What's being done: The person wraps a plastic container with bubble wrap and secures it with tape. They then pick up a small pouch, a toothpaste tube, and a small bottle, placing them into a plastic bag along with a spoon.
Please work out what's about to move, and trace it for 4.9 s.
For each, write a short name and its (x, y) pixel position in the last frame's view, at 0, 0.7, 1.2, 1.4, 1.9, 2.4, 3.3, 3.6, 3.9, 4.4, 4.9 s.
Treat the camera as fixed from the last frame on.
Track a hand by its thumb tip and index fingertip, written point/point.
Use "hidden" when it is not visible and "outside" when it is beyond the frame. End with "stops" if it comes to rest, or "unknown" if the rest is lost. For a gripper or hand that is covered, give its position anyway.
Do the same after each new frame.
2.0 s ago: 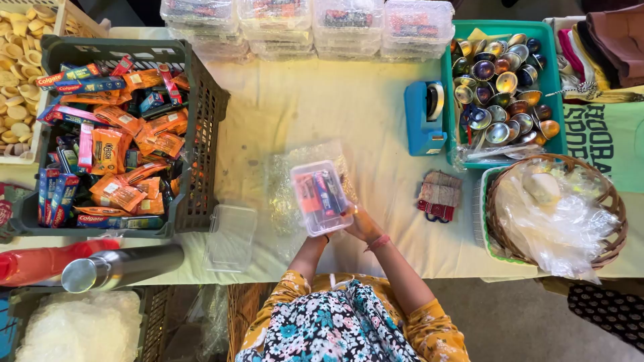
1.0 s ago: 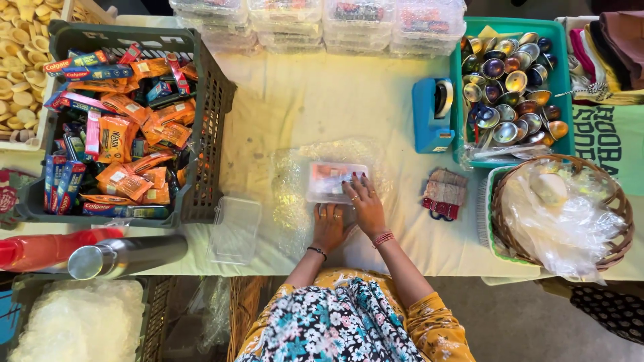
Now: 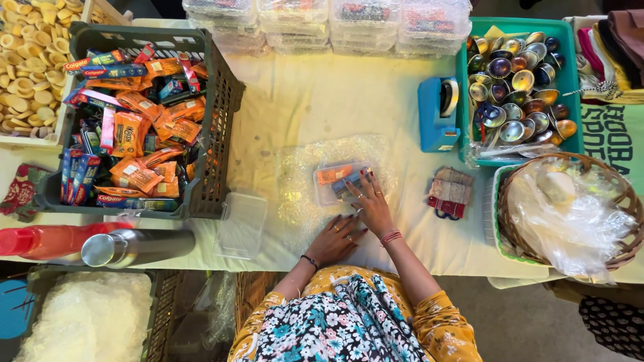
bubble wrap sheet: (330, 191) (330, 191) (326, 190) (322, 192) (317, 194) (316, 198) (324, 198) (326, 200) (325, 202) (333, 203) (339, 196)
left hand: (355, 248)/(365, 232) (355, 247)/(361, 234) (353, 246)/(358, 237) (347, 243)/(345, 232) (342, 229)/(305, 193) (342, 227)/(308, 194) (337, 228)/(300, 192) (335, 229)/(301, 194) (304, 207)/(283, 190) (307, 198)/(302, 191) (344, 208)/(324, 189)
right hand: (355, 206)/(347, 183) (351, 209)/(346, 192) (349, 209)/(346, 186) (339, 212)/(340, 172) (339, 210)/(344, 170) (342, 179)/(350, 182) (344, 181)/(355, 190) (340, 186)/(355, 190) (339, 188)/(358, 188) (338, 194)/(356, 181) (338, 192)/(333, 172)

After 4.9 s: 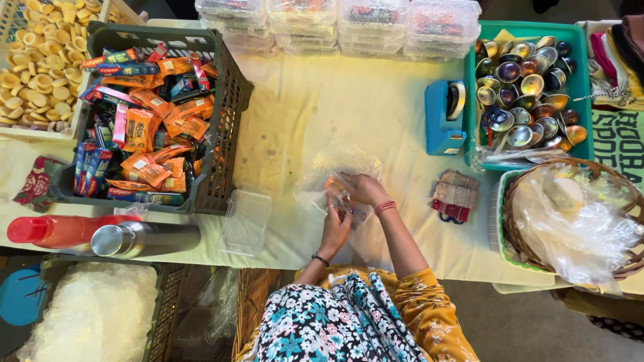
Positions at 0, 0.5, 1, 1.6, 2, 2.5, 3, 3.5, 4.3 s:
clear plastic container of toiletries: (343, 195) (348, 196) (346, 195) (343, 208) stops
left hand: (349, 210)/(330, 191) (336, 195)/(336, 172) (342, 187)/(353, 166) (334, 204)/(327, 187) (312, 210)/(307, 200) (343, 210)/(341, 197) (349, 212)/(345, 198) (348, 210)/(344, 199) (348, 211)/(344, 191)
right hand: (344, 194)/(340, 174) (354, 195)/(364, 184) (342, 208)/(354, 180) (358, 206)/(358, 198) (361, 206)/(364, 203) (360, 204)/(366, 199) (362, 187)/(375, 190) (384, 173)/(386, 171) (355, 183)/(361, 160)

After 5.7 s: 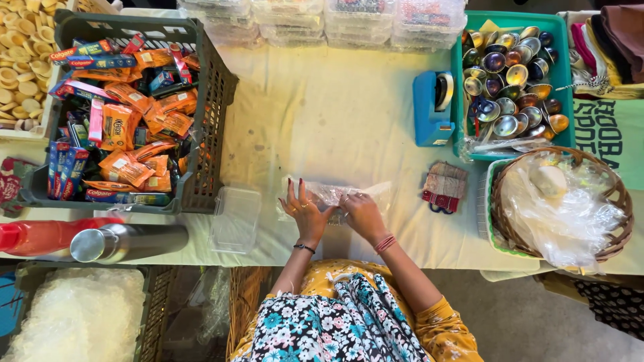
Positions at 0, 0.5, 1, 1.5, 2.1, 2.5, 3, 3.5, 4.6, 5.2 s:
clear plastic container of toiletries: (332, 203) (332, 205) (330, 205) (330, 201) (336, 189) (345, 179) (345, 185) stops
bubble wrap sheet: (335, 201) (336, 204) (334, 204) (334, 199) (340, 186) (346, 176) (346, 183) stops
left hand: (341, 205)/(302, 182) (317, 209)/(322, 205) (321, 213)/(318, 199) (329, 209)/(314, 181) (337, 202)/(311, 170) (348, 194)/(316, 180) (337, 214)/(314, 199) (330, 234)/(325, 236) (343, 221)/(348, 219) (348, 221)/(348, 229)
right hand: (344, 207)/(343, 203) (344, 217)/(341, 210) (338, 230)/(328, 209) (341, 229)/(337, 209) (354, 207)/(347, 192) (362, 182)/(352, 174) (359, 182)/(354, 172) (347, 184)/(355, 174) (358, 180)/(359, 173) (358, 178)/(362, 172)

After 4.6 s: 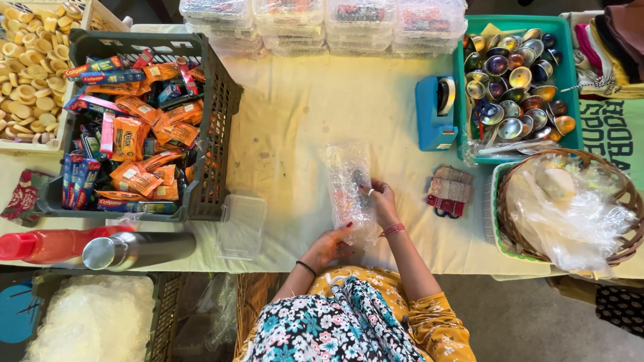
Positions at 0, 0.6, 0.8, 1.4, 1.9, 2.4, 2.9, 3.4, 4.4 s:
clear plastic container of toiletries: (351, 195) (349, 194) (349, 194) (349, 206) (339, 213) (342, 221) stops
bubble wrap sheet: (351, 193) (349, 192) (349, 192) (349, 204) (338, 207) (342, 215) (340, 216) (343, 215) (345, 219)
left hand: (347, 228)/(352, 226) (352, 228)/(352, 237) (348, 227)/(348, 234) (320, 203)/(319, 206) (333, 184)/(334, 179) (340, 189)/(340, 184) (334, 189)/(337, 185) (334, 187)/(336, 179) (341, 192)/(333, 178)
right hand: (362, 188)/(363, 181) (361, 186)/(366, 179) (360, 183)/(366, 181) (353, 192)/(359, 184) (338, 214)/(340, 195) (355, 183)/(361, 181) (342, 194)/(342, 189) (348, 188)/(353, 183) (352, 188)/(356, 185)

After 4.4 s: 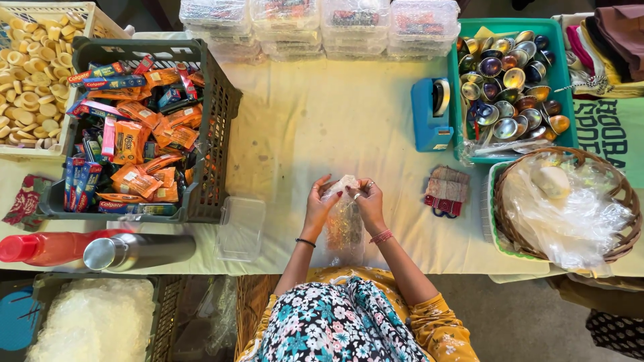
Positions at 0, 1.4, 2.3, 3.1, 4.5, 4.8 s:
left hand: (339, 192)/(331, 178) (336, 200)/(328, 189) (336, 196)/(322, 190) stops
right hand: (351, 189)/(354, 185) (345, 204)/(338, 195) (389, 170)/(395, 165) (455, 121)/(454, 124) (343, 196)/(343, 194) (339, 197)/(353, 190)

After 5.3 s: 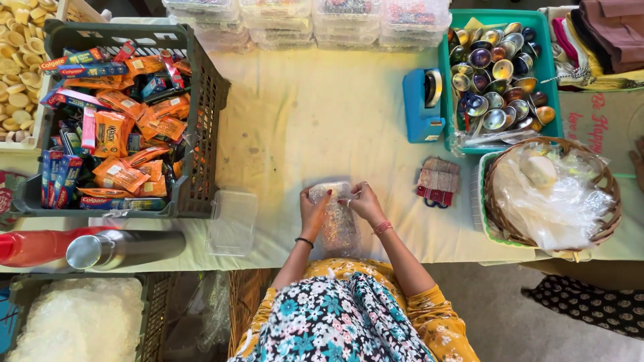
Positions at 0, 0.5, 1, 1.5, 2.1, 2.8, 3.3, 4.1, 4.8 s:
clear plastic container of toiletries: (336, 218) (325, 192) (328, 171) (339, 185) (338, 218) stops
bubble wrap sheet: (336, 218) (325, 192) (330, 168) (340, 179) (337, 212) (339, 210) (337, 208) (341, 211) (340, 215)
left hand: (328, 191)/(315, 186) (300, 185)/(295, 185) (306, 190)/(305, 186) (308, 188)/(318, 184) (332, 192)/(334, 188) (334, 187)/(333, 177) (306, 177)/(310, 174) (337, 188)/(335, 179) (325, 190)/(332, 190)
right hand: (339, 201)/(354, 192) (358, 178)/(375, 171) (366, 178)/(373, 176) (356, 189)/(359, 180) (345, 186)/(349, 185) (344, 187)/(346, 182) (343, 186)/(345, 185) (347, 185)/(348, 182) (339, 200)/(339, 191)

